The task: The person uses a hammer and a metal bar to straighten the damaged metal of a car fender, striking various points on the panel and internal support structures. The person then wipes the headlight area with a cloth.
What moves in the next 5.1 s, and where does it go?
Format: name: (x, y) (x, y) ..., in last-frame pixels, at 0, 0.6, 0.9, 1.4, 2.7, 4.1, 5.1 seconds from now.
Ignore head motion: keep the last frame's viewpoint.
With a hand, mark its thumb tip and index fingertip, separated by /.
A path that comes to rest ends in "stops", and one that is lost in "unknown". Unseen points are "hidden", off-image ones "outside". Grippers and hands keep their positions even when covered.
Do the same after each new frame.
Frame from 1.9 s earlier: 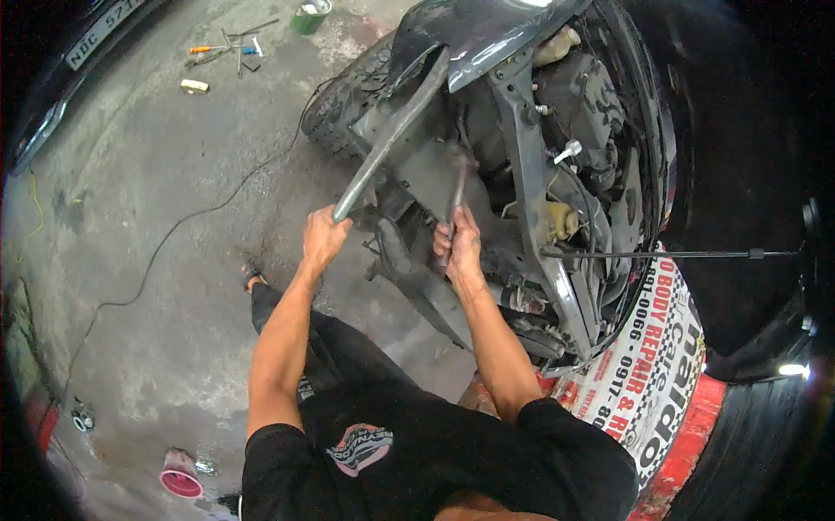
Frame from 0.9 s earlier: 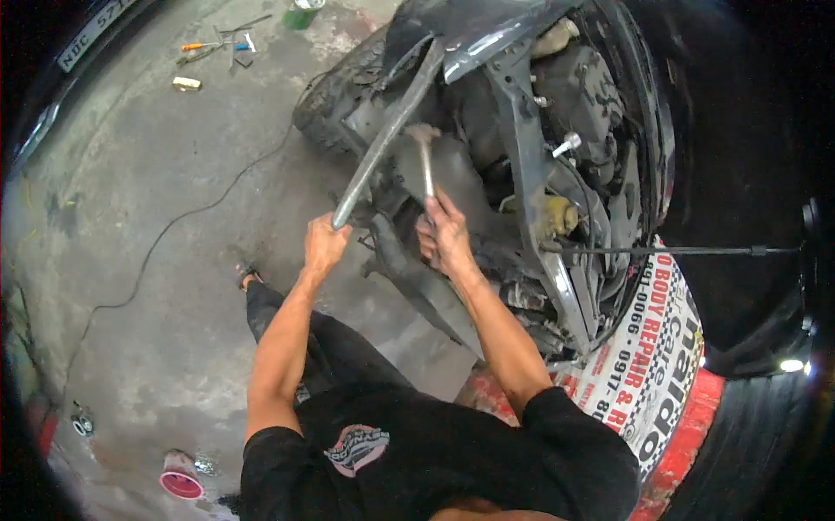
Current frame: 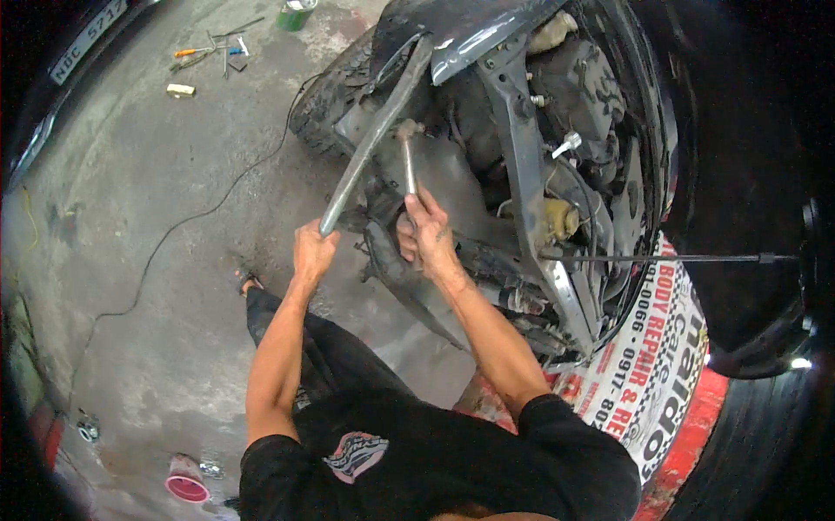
long curved steel pry bar: (365, 148) (367, 151) (367, 154) (374, 152) (367, 156) (368, 153) (375, 164)
metal-handled body hammer: (411, 184) (420, 182) (423, 179) (428, 182) (415, 181) (447, 193) (462, 198)
left hand: (337, 230)/(331, 228) (325, 221)/(318, 222) (321, 222)/(314, 221) (333, 226)/(326, 229) (343, 236)/(336, 240) (350, 243)/(342, 250) (372, 261)/(365, 268)
right hand: (412, 194)/(410, 183) (431, 188)/(425, 173) (434, 188)/(421, 191) (429, 190)/(428, 178) (425, 194)/(425, 181) (437, 200)/(433, 190) (459, 205)/(452, 194)

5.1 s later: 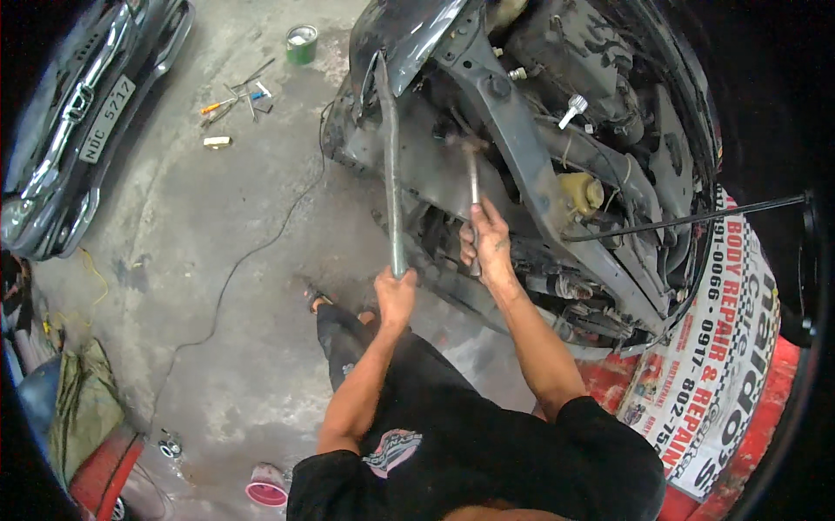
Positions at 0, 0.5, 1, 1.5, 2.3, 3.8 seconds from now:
long curved steel pry bar: (393, 178) (399, 181) (399, 184) (392, 184) (368, 175) (349, 168)
metal-handled body hammer: (475, 194) (441, 198) (466, 192) (435, 197) (420, 194) (422, 188)
left hand: (408, 269)/(403, 277) (421, 268)/(417, 276) (427, 266)/(423, 273) (407, 264)/(403, 271) (371, 259)/(365, 265) (340, 253)/(332, 261)
right hand: (469, 202)/(467, 191) (454, 204)/(447, 194) (464, 199)/(463, 179) (443, 206)/(441, 191) (428, 202)/(423, 189) (423, 201)/(416, 197)

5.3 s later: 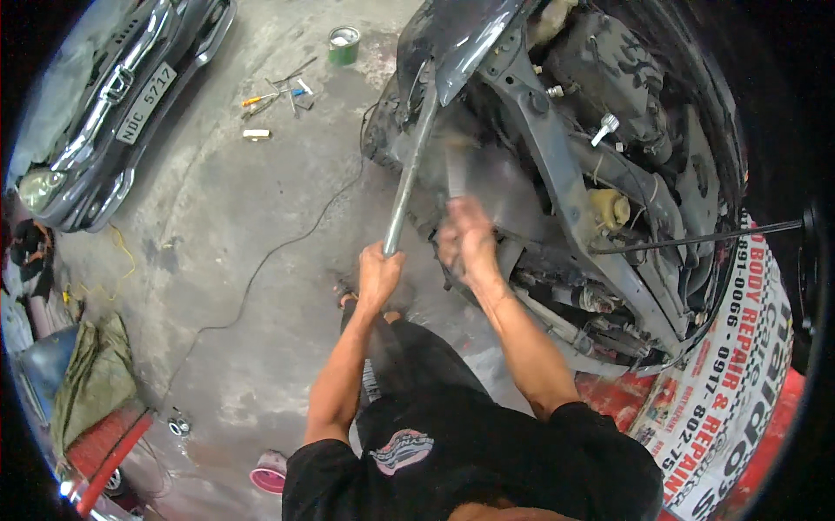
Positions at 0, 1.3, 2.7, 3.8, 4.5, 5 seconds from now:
long curved steel pry bar: (411, 171) (421, 180) (470, 309) (452, 330) (472, 335) (488, 266)
metal-handled body hammer: (457, 193) (446, 200) (491, 315) (479, 333) (501, 344) (517, 282)
left hand: (392, 248)/(384, 254) (399, 260)/(389, 264) (481, 24)/(467, 5) (435, 26)/(427, 12) (438, 59)/(438, 35) (404, 142)/(408, 127)
right hand: (459, 199)/(456, 186) (456, 207)/(452, 192) (481, 344)/(491, 323) (466, 370)/(479, 343) (483, 379)/(500, 354) (491, 315)/(510, 300)

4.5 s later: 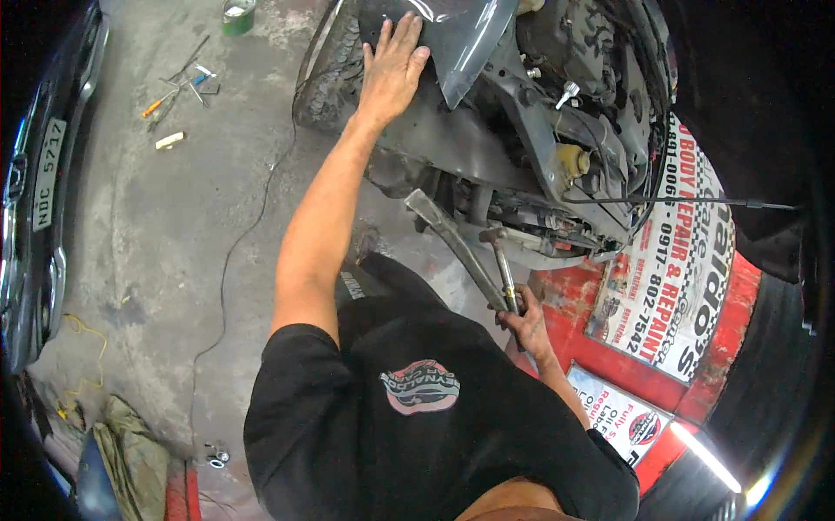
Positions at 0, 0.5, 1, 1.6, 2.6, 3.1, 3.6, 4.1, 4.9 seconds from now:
long curved steel pry bar: (483, 280) (484, 224) (457, 198) (386, 204) (346, 209) (357, 209) (356, 211) (357, 205) (396, 201)
metal-handled body hammer: (508, 281) (510, 233) (475, 190) (434, 204) (423, 188) (435, 155) (431, 167) (427, 158) (458, 222)
left hand: (428, 50)/(418, 18) (391, 131)/(390, 113) (474, 283)/(476, 267) (403, 269)/(392, 275) (351, 277)/(347, 287) (365, 272)/(358, 286) (365, 279)/(358, 297) (364, 277)/(361, 292) (412, 271)/(384, 262)
right hand: (504, 312)/(507, 289) (499, 264)/(506, 246) (463, 220)/(470, 197) (431, 229)/(430, 211) (425, 208)/(416, 186) (441, 172)/(426, 149) (434, 182)/(423, 163) (433, 178)/(414, 157) (457, 245)/(448, 221)

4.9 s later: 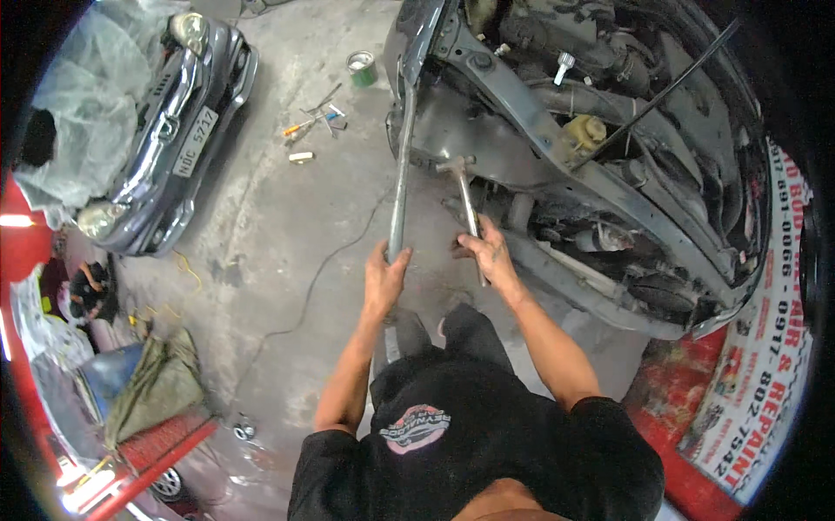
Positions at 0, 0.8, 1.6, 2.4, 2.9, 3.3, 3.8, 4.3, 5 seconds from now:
long curved steel pry bar: (402, 180) (414, 176) (437, 155) (447, 146) (450, 146) (453, 149) (454, 144) (451, 147) (448, 152)
metal-handled body hammer: (470, 212) (434, 163) (560, 125) outside (416, 2) hidden hidden hidden (410, 5)
left hand: (408, 247)/(394, 242) (413, 198)/(415, 199) (446, 139)/(445, 148) (457, 137)/(455, 156) (457, 136)/(461, 150) (459, 134)/(461, 150) (460, 135)/(464, 149) (456, 136)/(460, 150) (457, 141)/(459, 156)
right hand: (462, 233)/(464, 214) (416, 175)/(431, 162) (555, 141)/(557, 126) outside outside outside (410, 2)/(388, 8) outside outside/(380, 3)

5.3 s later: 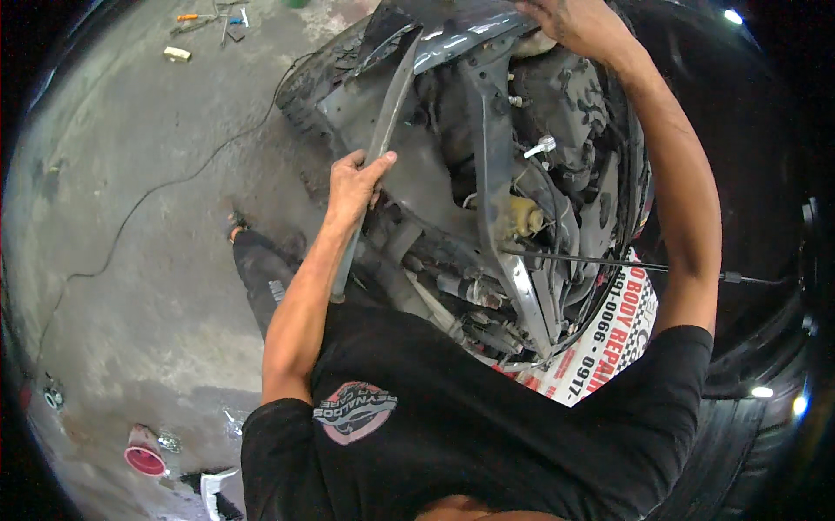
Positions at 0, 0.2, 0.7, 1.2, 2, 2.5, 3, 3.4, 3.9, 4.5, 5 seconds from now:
long curved steel pry bar: (374, 156) (370, 158) (375, 156) (378, 159) (377, 157) (367, 155) (363, 156) (358, 151) (283, 186) (380, 43) (489, 175)
metal-handled body hammer: (506, 4) (507, 6) outside (510, 1) (508, 5) outside (449, 2) outside outside (401, 86) (487, 244)
left hand: (394, 152)/(379, 169) (390, 154)/(377, 167) (394, 150)/(381, 164) (396, 153)/(386, 167) (398, 149)/(387, 163) (381, 152)/(374, 165) (376, 150)/(366, 164) (376, 148)/(363, 162) (299, 167)/(291, 179) (372, 43)/(366, 44) (509, 3)/outside
right hand: (529, 21)/outside (529, 27)/outside (534, 46)/outside outside (524, 13)/(522, 7) (506, 1)/outside (463, 2)/outside (500, 3)/outside outside (383, 110)/(396, 86) (456, 241)/(465, 237)

